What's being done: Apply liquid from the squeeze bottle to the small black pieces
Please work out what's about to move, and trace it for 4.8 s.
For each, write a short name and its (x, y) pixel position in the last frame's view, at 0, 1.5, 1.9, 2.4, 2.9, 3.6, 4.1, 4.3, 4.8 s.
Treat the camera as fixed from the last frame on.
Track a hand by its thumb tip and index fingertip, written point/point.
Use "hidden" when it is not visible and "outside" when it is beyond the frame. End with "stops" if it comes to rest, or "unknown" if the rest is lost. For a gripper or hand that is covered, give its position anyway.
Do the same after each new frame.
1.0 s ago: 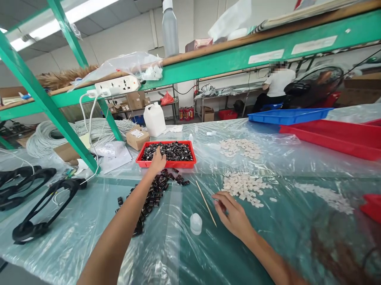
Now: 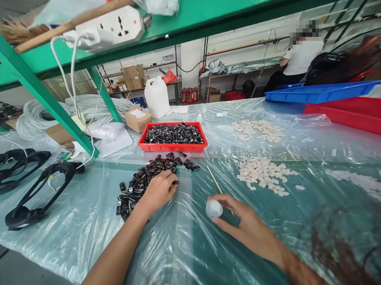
translucent squeeze bottle: (214, 209) (238, 221) (241, 223) (243, 225) (243, 226) (246, 229) (252, 214) (249, 213) (241, 224)
small black plastic piece: (176, 183) (201, 205) (202, 206) (203, 206) (203, 207) (204, 208) (193, 203) (196, 200) (199, 210)
left hand: (175, 186)/(175, 183) (199, 205)/(206, 202) (199, 205)/(205, 202) (199, 205)/(203, 202) (199, 205)/(203, 202) (198, 205)/(203, 202) (195, 204)/(197, 204) (194, 202)/(203, 202) (206, 215)/(201, 209)
right hand: (212, 213)/(209, 205) (237, 222)/(229, 211) (239, 225)/(231, 212) (240, 226)/(232, 213) (242, 225)/(232, 215) (244, 235)/(233, 217) (244, 218)/(246, 206) (242, 217)/(243, 206) (238, 228)/(235, 215)

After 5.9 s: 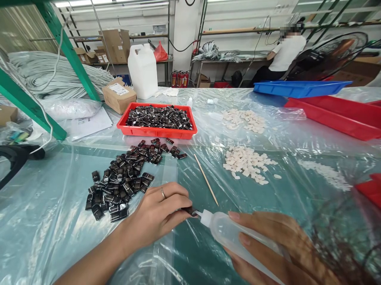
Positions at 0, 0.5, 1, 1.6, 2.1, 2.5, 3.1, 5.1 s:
translucent squeeze bottle: hidden (243, 198) (199, 205) stops
small black plastic piece: (189, 211) (191, 209) (188, 206) (186, 202) (193, 211) (195, 214) (199, 222) (179, 214)
small white oval insert: hidden hidden hidden hidden (232, 179) (226, 200) hidden hidden

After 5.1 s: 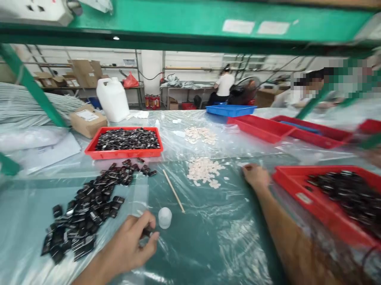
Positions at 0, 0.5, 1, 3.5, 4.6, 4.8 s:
translucent squeeze bottle: (165, 218) (165, 218) (165, 218) (165, 218) (166, 229) (176, 219)
small black plastic piece: (147, 231) (146, 224) (165, 237) hidden hidden hidden
left hand: (157, 232)/(153, 229) (156, 225)/(151, 224) (168, 246)/(168, 238) (139, 165)/(138, 167) (145, 193)/(143, 190) (153, 207)/(155, 218)

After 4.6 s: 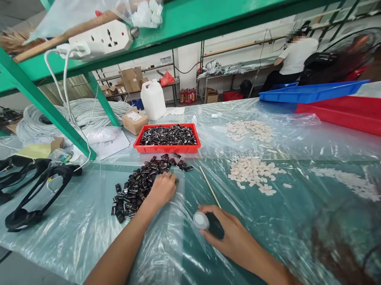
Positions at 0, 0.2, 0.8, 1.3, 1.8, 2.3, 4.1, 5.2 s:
translucent squeeze bottle: (201, 221) (212, 214) (218, 211) (218, 209) (218, 214) (223, 221) (227, 209) (227, 235)
small black plastic piece: hidden (187, 209) (189, 206) (192, 203) (193, 205) (195, 209) (188, 209) (194, 214)
left hand: (180, 185)/(177, 182) (188, 199)/(190, 209) unknown
right hand: (203, 227)/(199, 217) (211, 218)/(208, 209) (218, 215)/(210, 201) (218, 215)/(211, 197) (221, 219)/(210, 205) (225, 224)/(219, 212) (221, 212)/(225, 203) (226, 248)/(215, 226)

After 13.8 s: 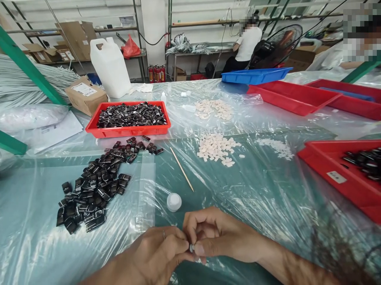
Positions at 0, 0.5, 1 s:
small black plastic piece: (190, 248) (190, 256) hidden
small white oval insert: (192, 248) (192, 256) hidden
right hand: (201, 276)/(194, 246) outside/(197, 250) (207, 170)/(205, 171)

